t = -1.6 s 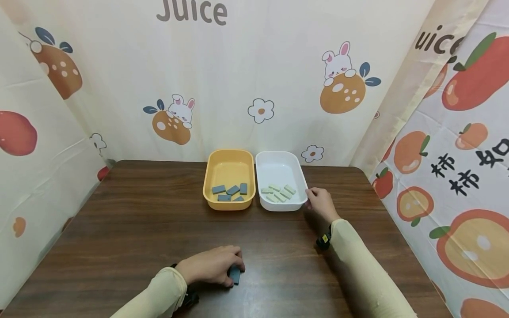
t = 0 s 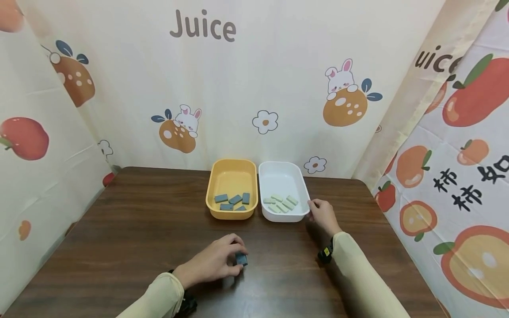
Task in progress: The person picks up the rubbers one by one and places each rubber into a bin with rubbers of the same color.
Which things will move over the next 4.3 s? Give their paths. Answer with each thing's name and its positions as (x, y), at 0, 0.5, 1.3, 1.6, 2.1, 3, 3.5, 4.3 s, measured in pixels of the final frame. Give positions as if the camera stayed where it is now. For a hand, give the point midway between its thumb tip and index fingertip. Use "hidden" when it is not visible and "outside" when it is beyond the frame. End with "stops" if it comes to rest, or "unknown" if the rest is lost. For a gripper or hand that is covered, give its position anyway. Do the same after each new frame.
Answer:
dark gray rubber: (242, 260) (236, 239) (224, 198) (226, 194) (227, 190) hidden hidden (228, 191)
left hand: (245, 264) (239, 242) (227, 200) (230, 196) (229, 190) (227, 191) (228, 194) (216, 183)

